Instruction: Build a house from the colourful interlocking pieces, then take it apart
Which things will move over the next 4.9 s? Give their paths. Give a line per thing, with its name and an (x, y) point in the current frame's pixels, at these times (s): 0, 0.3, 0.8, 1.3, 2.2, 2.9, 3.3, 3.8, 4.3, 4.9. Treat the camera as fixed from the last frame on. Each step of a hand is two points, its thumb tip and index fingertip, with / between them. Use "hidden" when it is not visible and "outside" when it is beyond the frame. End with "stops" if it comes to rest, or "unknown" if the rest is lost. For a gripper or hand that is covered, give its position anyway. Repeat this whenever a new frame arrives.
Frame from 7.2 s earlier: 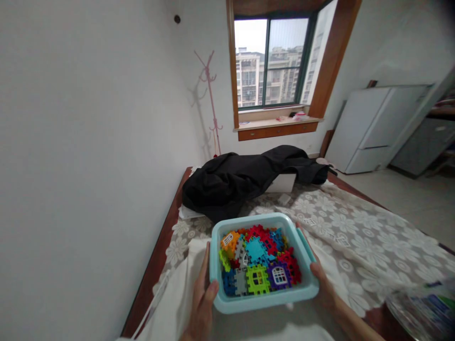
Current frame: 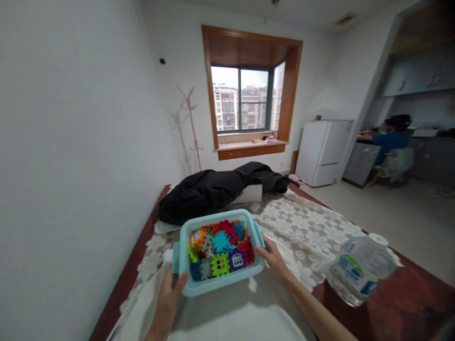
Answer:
left hand: (186, 271)/(186, 261) (186, 271)/(181, 255) (186, 269)/(179, 253) (183, 269)/(179, 254) (197, 278)/(175, 256) (201, 279)/(175, 254) (190, 269)/(185, 250) unknown
right hand: (254, 247)/(247, 236) (254, 249)/(248, 231) (251, 248)/(250, 229) (250, 249)/(253, 228) (241, 265)/(255, 230) (239, 263)/(254, 231) (239, 265)/(256, 230) (241, 265)/(253, 230) (244, 255)/(250, 230) (256, 247)/(257, 241)

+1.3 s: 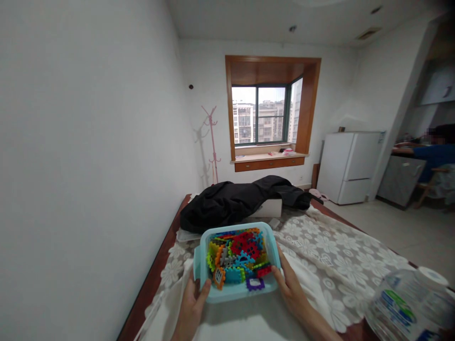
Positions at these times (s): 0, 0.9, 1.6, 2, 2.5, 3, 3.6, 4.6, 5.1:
pile of colourful interlocking pieces: (238, 257) (239, 265) (239, 267) (241, 263) (240, 262) (240, 262) (241, 265) (240, 272) (240, 273)
left hand: (208, 277)/(202, 261) (221, 289)/(199, 263) (224, 291)/(199, 261) (213, 278)/(208, 258) unknown
right hand: (274, 267)/(276, 245) (263, 283)/(278, 247) (261, 281)/(277, 248) (262, 283)/(279, 246) (263, 283)/(276, 247) (267, 273)/(273, 246) (280, 265)/(281, 259) (262, 287)/(261, 258) (260, 288)/(258, 262)

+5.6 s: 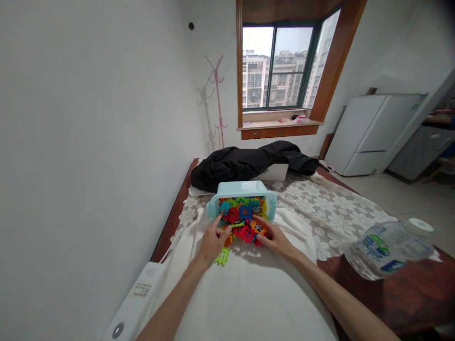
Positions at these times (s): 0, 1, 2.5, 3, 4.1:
light blue plastic bin: (242, 202) (242, 204) (245, 212) (243, 198) (238, 199)
pile of colourful interlocking pieces: (242, 221) (240, 233) (236, 243) (242, 229) (240, 234)
left hand: (230, 228)/(224, 215) (216, 213)/(207, 203) (221, 218)/(216, 212) (220, 213)/(216, 206) (206, 212)/(210, 212)
right hand: (256, 235)/(254, 216) (236, 250)/(229, 227) (233, 262)/(228, 233) (235, 249)/(228, 228) (236, 224)/(238, 212)

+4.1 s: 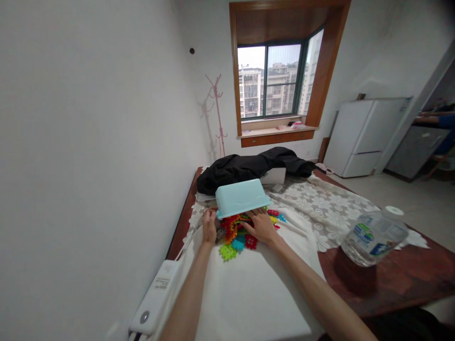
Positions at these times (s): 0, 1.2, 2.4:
pile of colourful interlocking pieces: (245, 231) (256, 231) (259, 227)
left hand: (214, 213)/(217, 213) (231, 217)/(220, 200) (223, 212)/(213, 201)
right hand: (241, 223)/(242, 212) (228, 258)/(223, 250) (229, 246)/(223, 240)

